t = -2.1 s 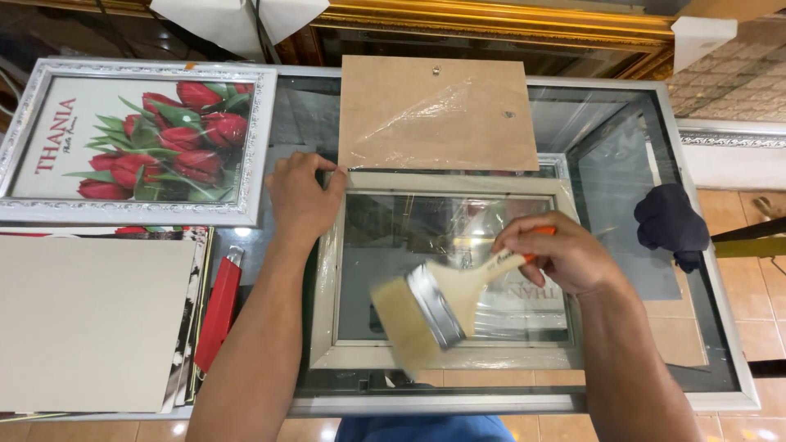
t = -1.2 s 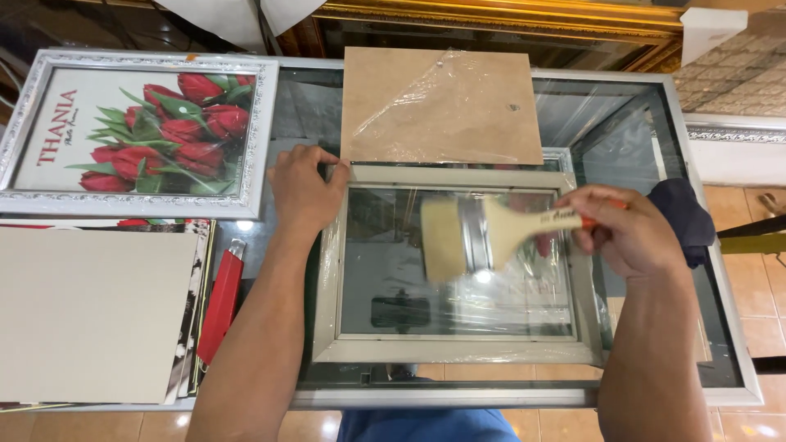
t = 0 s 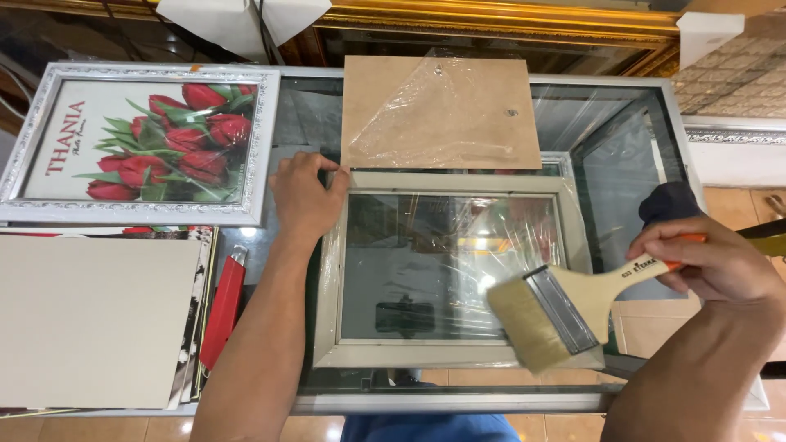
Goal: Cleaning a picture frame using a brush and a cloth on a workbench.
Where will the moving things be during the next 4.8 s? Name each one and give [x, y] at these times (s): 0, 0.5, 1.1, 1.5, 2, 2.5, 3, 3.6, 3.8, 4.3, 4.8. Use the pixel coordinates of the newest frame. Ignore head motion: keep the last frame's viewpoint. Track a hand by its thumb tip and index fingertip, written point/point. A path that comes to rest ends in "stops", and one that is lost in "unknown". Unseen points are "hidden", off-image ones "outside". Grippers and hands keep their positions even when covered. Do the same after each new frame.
wide wooden paintbrush with orange handle tip: [593, 295] [644, 280] [453, 226] [645, 235] [520, 241] [444, 246] [638, 247] [600, 256] [622, 248] [533, 224] [424, 249]
left hand: [345, 172]/[336, 177] [346, 171]/[336, 175] [356, 176]/[339, 174] [367, 178]/[342, 177] [371, 189]/[339, 177] [374, 186]/[342, 175] [372, 186]/[342, 175] [374, 185]/[342, 174] [375, 185]/[343, 174] [357, 175]/[339, 175] [350, 171]/[340, 175]
right hand: [660, 234]/[634, 247] [728, 231]/[699, 244] [517, 208]/[503, 206] [735, 210]/[708, 214] [600, 215]/[589, 216] [510, 228]/[499, 228] [729, 221]/[701, 224] [681, 230]/[658, 234] [711, 224]/[682, 230] [617, 207]/[603, 206] [490, 227]/[477, 234]

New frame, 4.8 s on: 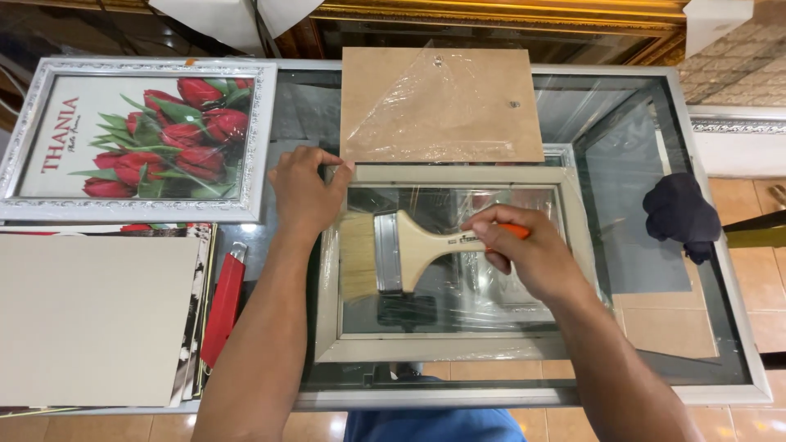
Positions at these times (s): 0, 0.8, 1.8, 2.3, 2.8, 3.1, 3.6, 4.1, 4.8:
wide wooden paintbrush with orange handle tip: [424, 247] [433, 235] [580, 202] [434, 243] [440, 241] [448, 261] [462, 220] [471, 285] [489, 274]
right hand: [490, 225]/[477, 231] [497, 221]/[487, 220] [658, 189]/[641, 189] [491, 229]/[477, 233] [495, 222]/[479, 224] [500, 229]/[486, 233] [520, 213]/[505, 213] [522, 231]/[510, 238] [546, 223]/[531, 234]

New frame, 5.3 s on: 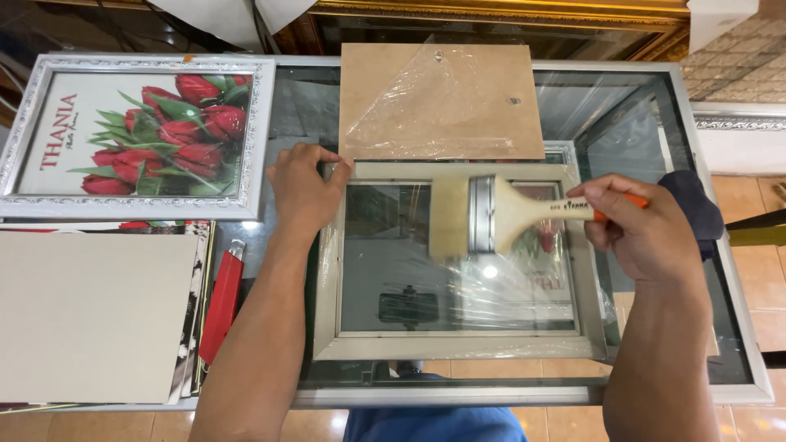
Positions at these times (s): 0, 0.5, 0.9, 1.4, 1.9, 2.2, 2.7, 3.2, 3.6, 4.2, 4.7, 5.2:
wide wooden paintbrush with orange handle tip: [516, 212] [513, 242] [524, 212] [580, 229] [604, 225] [495, 236] [449, 206] [438, 233] [509, 182] [512, 203] [557, 181] [609, 181]
right hand: [588, 195]/[571, 200] [592, 211]/[575, 217] [599, 195]/[583, 198] [658, 200]/[640, 204] [685, 205]/[666, 207] [563, 214]/[551, 213] [506, 236]/[500, 215] [498, 269]/[492, 243] [557, 230]/[558, 198] [573, 255]/[570, 218] [617, 233]/[620, 196] [678, 223]/[676, 192]

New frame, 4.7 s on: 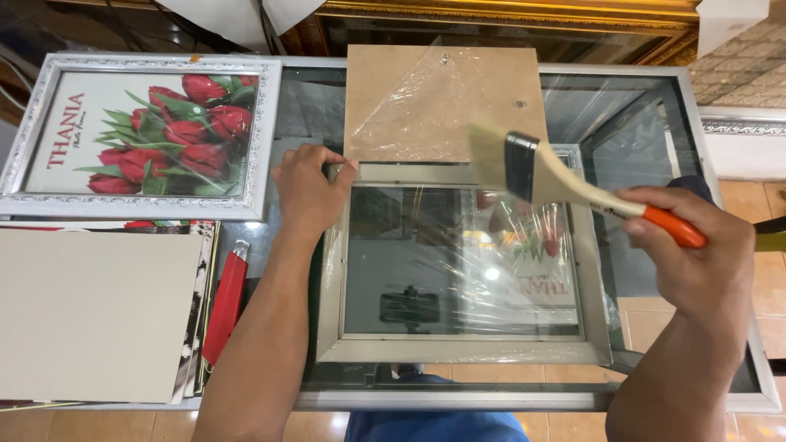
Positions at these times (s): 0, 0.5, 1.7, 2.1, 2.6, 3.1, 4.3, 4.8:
wide wooden paintbrush with orange handle tip: [564, 182] [616, 182] [640, 210] [595, 266] [518, 364] [444, 369] hidden [499, 204]
right hand: [624, 234]/[627, 197] [685, 225]/[683, 194] [699, 257]/[698, 229] [691, 322]/[686, 296] [631, 394]/[599, 371] [515, 382]/[494, 359] unknown

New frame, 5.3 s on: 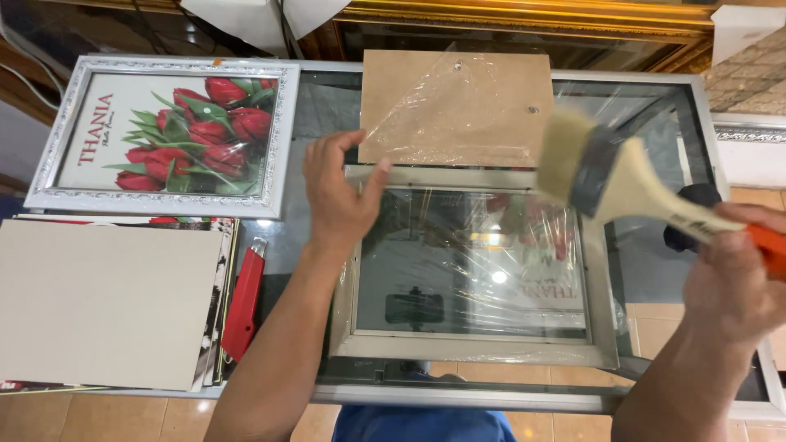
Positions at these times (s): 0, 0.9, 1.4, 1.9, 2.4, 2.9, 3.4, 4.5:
wide wooden paintbrush with orange handle tip: [651, 194] [479, 280] [477, 282] [469, 271] [455, 273] [429, 200] [457, 164] [532, 196]
left hand: [388, 165]/[364, 139] [481, 307]/[481, 274] [486, 298]/[486, 269] [480, 289]/[476, 261] [462, 289]/[459, 270] [433, 218]/[438, 203] [454, 176]/[437, 181] [535, 217]/[528, 207]
right hand: [731, 237]/[730, 215] [581, 188]/[571, 170] [574, 184]/[568, 172] [572, 186]/[569, 172] [573, 189]/[569, 173] [568, 190]/[566, 172] [574, 192]/[571, 172] [572, 190]/[571, 177]

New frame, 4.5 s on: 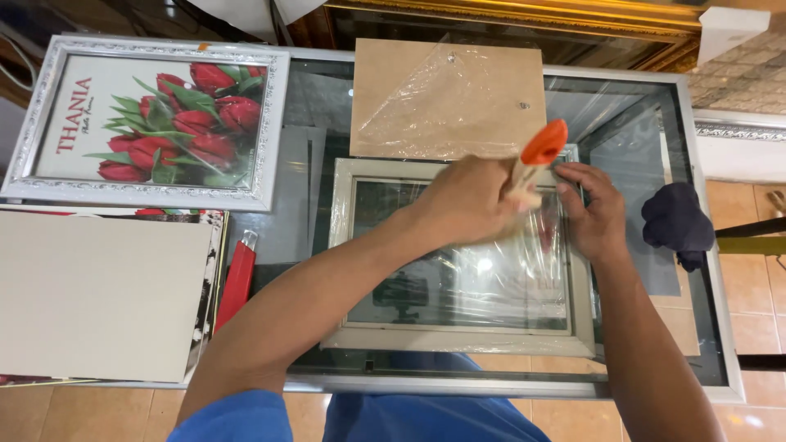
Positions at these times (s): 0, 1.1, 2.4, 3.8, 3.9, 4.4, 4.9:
wide wooden paintbrush with orange handle tip: [518, 193] [506, 182] [613, 156] [378, 194] [461, 201] [414, 216] [292, 311]
left hand: [521, 214]/[515, 204] [502, 210]/[496, 204] [618, 184]/[615, 170] [390, 187]/[391, 167] [471, 202]/[478, 181] [420, 221]/[427, 200] [310, 317]/[299, 305]
right hand: [559, 186]/[558, 173] [558, 187]/[556, 172] [640, 171]/[591, 145] [580, 175]/[567, 165] [600, 173]/[568, 162] [613, 172]/[571, 159] [606, 170]/[573, 163]

